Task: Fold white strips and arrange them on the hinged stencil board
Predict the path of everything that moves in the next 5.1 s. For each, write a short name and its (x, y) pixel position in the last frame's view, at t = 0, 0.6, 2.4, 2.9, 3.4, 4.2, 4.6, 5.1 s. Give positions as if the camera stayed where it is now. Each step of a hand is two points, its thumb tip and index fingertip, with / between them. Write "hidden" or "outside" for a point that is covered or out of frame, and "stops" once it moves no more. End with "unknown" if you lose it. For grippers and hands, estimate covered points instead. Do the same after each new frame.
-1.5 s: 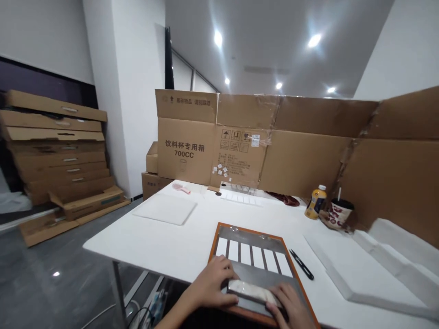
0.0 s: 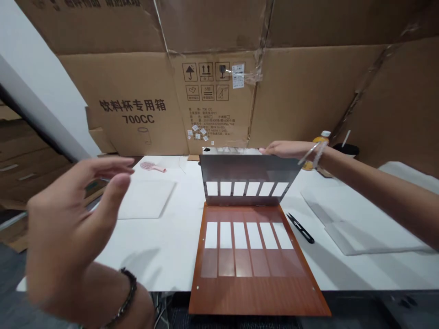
hinged slotted metal stencil lid: (248, 178) (242, 171) (246, 165) stops
white strip with clear film: (211, 235) (213, 236) (215, 258) (215, 258) (215, 257) stops
left hand: (128, 172)/(129, 162) (203, 246)/(211, 235) (193, 293)/(213, 269) (192, 290)/(213, 264) (196, 280)/(213, 262) stops
right hand: (256, 146)/(265, 160) (244, 164)/(252, 149) (219, 247)/(220, 256) (222, 249)/(218, 256) (219, 245)/(217, 233) (220, 244)/(217, 253) (220, 248)/(218, 258) (221, 249)/(215, 255)

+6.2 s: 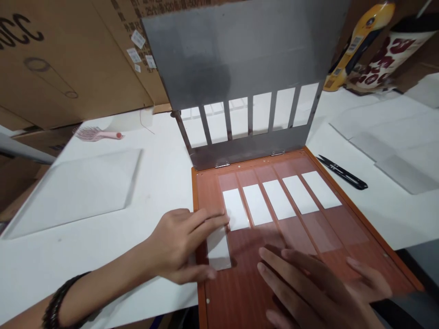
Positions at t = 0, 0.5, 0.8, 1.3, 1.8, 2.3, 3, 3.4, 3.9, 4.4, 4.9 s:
left hand: (218, 281)/(229, 220) (234, 270)/(236, 212) (230, 266)/(236, 211) (222, 279)/(240, 233) (223, 281)/(239, 228) (223, 273)/(240, 223) (227, 265)/(238, 220) (226, 263)/(238, 220) (226, 263)/(237, 219) (228, 264)/(240, 221) (228, 261)/(237, 214)
right hand: (273, 299)/(258, 268) (260, 262)/(249, 241) (254, 211)/(249, 220) (245, 202)/(244, 212) (244, 200)/(244, 211) (243, 202)/(243, 208) (240, 198)/(232, 190) (248, 194)/(233, 190) (250, 199)/(245, 213) (247, 198)/(245, 212) (241, 210)/(248, 223)

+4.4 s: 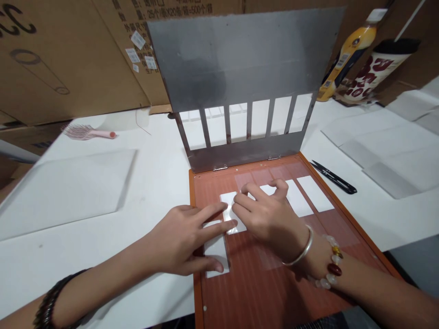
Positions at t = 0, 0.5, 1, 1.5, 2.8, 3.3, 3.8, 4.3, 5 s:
white strip with clear film: (215, 249) (215, 249) (215, 249) (215, 249) (210, 215) (211, 202) stops
white strip with clear film: (231, 213) (231, 213) (234, 215) (236, 220) (236, 220) (233, 214) (227, 202) (222, 191) (222, 191)
white strip with clear film: (248, 201) (248, 201) (248, 201) (248, 201) (248, 201) (248, 201) (248, 205) (260, 229) (267, 240)
left hand: (226, 269)/(238, 225) (227, 266)/(235, 218) (241, 247)/(232, 220) unknown
right hand: (246, 201)/(244, 216) (240, 214)/(246, 227) (244, 214)/(245, 223) unknown

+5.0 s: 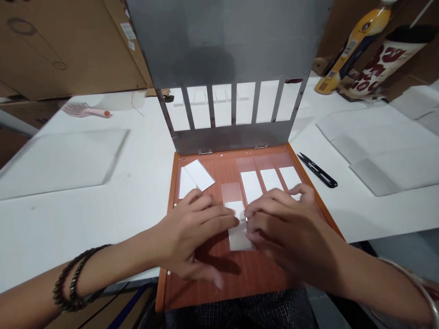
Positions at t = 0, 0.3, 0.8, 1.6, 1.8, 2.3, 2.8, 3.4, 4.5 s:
left hand: (232, 285)/(240, 225) (223, 286)/(243, 241) (218, 294)/(238, 241) (219, 293)/(237, 237) (221, 292)/(236, 237) (221, 293)/(236, 237) (222, 289)/(237, 237) (217, 250)/(237, 235) (221, 245)/(239, 232)
right hand: (248, 227)/(255, 239) (244, 213)/(252, 225) (253, 213)/(246, 222) (250, 209)/(247, 222) (245, 211)/(245, 222) (243, 211)/(246, 223) (241, 211)/(244, 222) (240, 209)/(232, 193) (251, 199)/(242, 214)

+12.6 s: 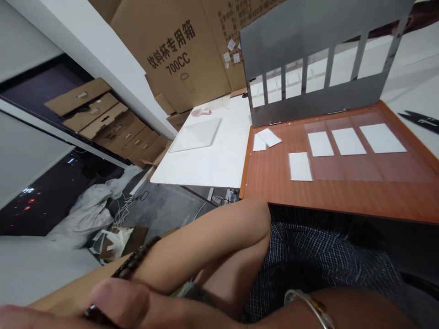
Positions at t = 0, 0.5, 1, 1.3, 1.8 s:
white strip with clear film: (300, 166) (300, 166) (300, 166) (289, 169) (289, 171)

